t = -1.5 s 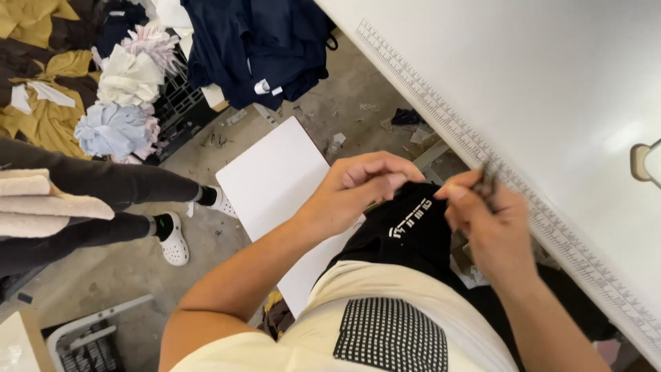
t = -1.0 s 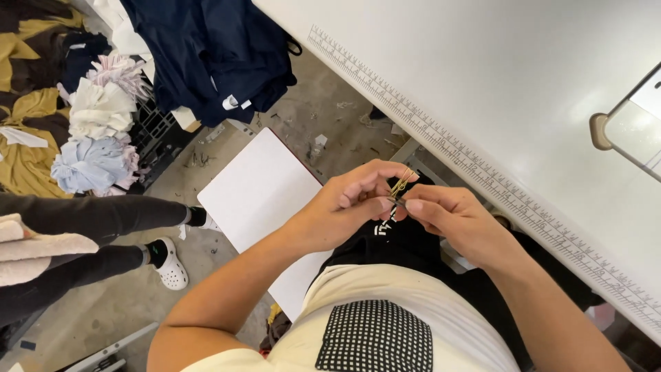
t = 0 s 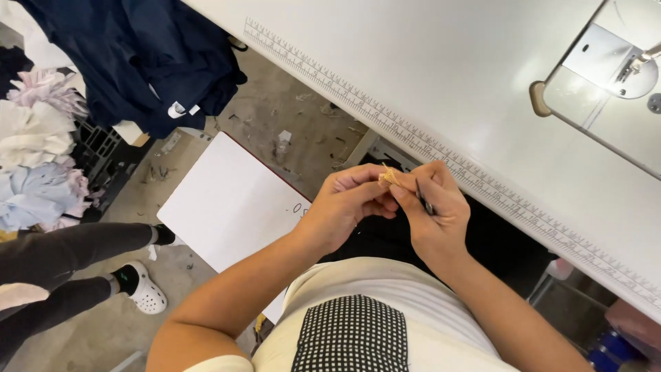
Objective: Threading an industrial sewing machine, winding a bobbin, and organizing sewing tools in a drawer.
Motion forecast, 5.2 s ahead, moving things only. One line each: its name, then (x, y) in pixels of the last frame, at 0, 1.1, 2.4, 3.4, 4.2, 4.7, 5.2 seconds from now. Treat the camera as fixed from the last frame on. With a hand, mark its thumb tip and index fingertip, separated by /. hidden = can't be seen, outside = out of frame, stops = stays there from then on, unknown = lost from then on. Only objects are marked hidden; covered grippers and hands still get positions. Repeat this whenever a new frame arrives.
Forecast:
black thread snips: (424, 202) (401, 182) outside stops
yellow thread tangle: (388, 178) (394, 165) hidden hidden hidden hidden hidden
left hand: (389, 182)/(401, 181) (386, 176)/(393, 170) (418, 116)/(424, 106) (439, 96)/(439, 86) (503, 255)/(505, 259) outside (646, 177)/outside
right hand: (395, 184)/(394, 180) (411, 179)/(399, 209) outside outside outside (622, 287)/(595, 259) (515, 258)/(506, 256)

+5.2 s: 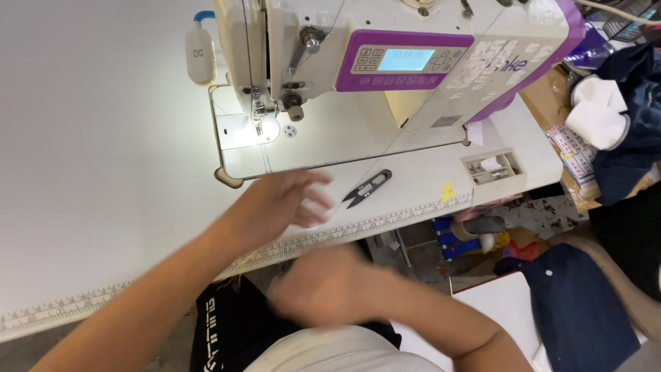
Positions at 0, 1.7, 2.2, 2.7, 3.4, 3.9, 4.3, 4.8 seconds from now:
left hand: (306, 202)/(326, 194) (259, 229)/(262, 215) unknown
right hand: (317, 293)/(312, 297) outside outside outside outside outside outside outside

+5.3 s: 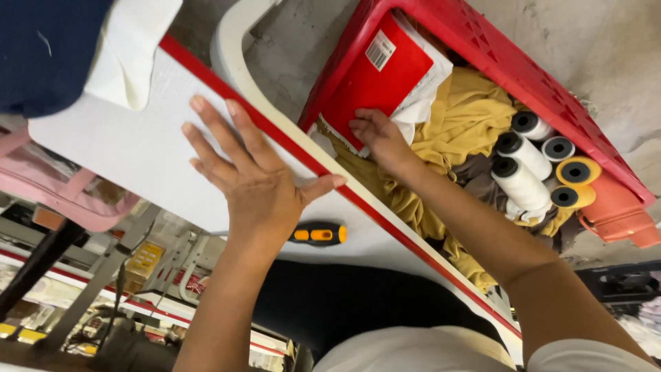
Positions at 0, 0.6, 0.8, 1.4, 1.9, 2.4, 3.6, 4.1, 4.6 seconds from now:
metal bobbin with yellow thread: (318, 248) (318, 248) (318, 248) (318, 248) (318, 248) hidden hidden hidden outside
left hand: (353, 181)/(230, 112) (349, 179)/(226, 105) (350, 174)/(226, 105) (346, 178)/(225, 109) (359, 165)/(244, 87) (244, 330)/(222, 311) outside outside outside
right hand: (358, 132)/(355, 114) (331, 139)/(323, 121) (327, 140)/(320, 124) (348, 148)/(340, 141) (381, 160)/(367, 157) (328, 268)/(303, 253) outside (28, 351)/(21, 361) outside

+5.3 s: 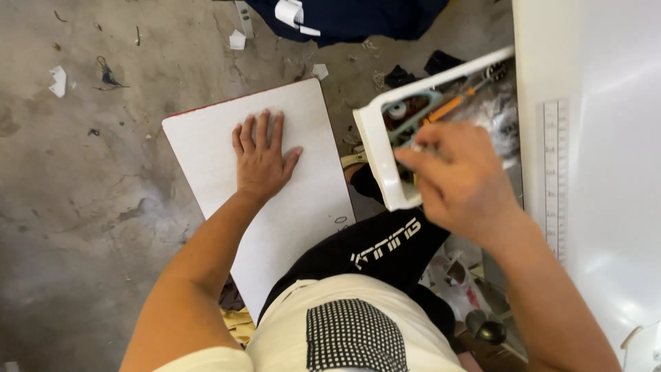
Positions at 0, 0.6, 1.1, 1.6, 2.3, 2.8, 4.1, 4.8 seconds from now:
scissors with pale teal handles: (415, 114) (415, 114) (415, 114) (424, 118) (421, 115) (423, 119) (429, 106) (435, 120)
clear plastic bag of small parts: (496, 119) (496, 119) (474, 136) (500, 113) stops
right hand: (426, 162)/(397, 158) (460, 139)/(442, 130) (477, 111)/(472, 102) (409, 160)/(416, 154) (407, 150)/(413, 148) (416, 151)/(404, 153) (425, 142)/(414, 149) (414, 161)/(417, 154)

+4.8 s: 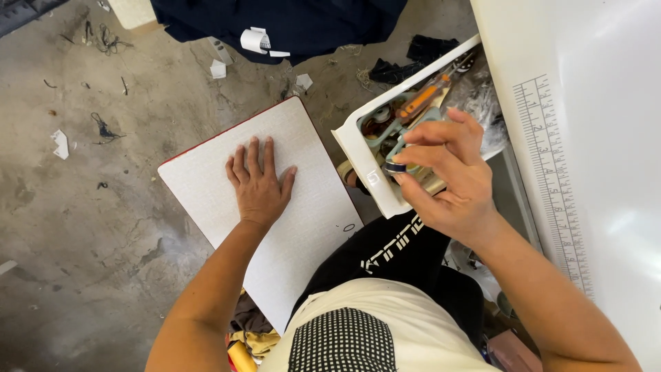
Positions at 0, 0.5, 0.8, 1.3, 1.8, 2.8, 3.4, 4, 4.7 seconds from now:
metal bobbin with dark thread: (395, 166) (632, 176) (584, 168) hidden hidden hidden hidden hidden hidden
scissors with pale teal handles: (398, 132) (398, 132) (398, 132) (416, 129) (429, 143) (421, 151) (427, 151) (420, 129) (422, 123)
right hand: (398, 169)/(399, 163) outside/(641, 156) (588, 181)/(573, 161) (406, 174)/(408, 167) (437, 181)/(439, 176) (430, 139)/(446, 125) (450, 145)/(448, 128) (441, 159)/(397, 167) (409, 175)/(420, 169)

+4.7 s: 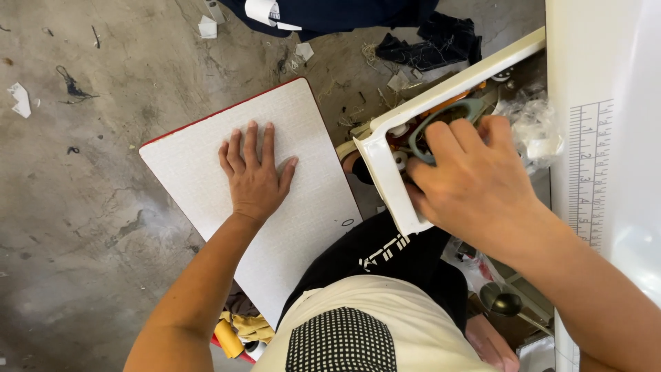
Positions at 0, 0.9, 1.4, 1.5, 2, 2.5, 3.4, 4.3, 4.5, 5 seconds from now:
scissors with pale teal handles: (449, 126) (456, 134) (437, 139) (437, 139) (437, 139) (437, 139) (521, 128) (498, 149) (472, 127) (472, 127)
right hand: (423, 177)/(436, 174) (432, 182)/(424, 173) (433, 194)/(427, 175) (434, 197)/(427, 177) (424, 185)/(433, 169) (448, 176)/(456, 172) (498, 174)/(513, 125) (472, 170)/(470, 156) (481, 186)/(480, 189) (440, 177)/(439, 187)

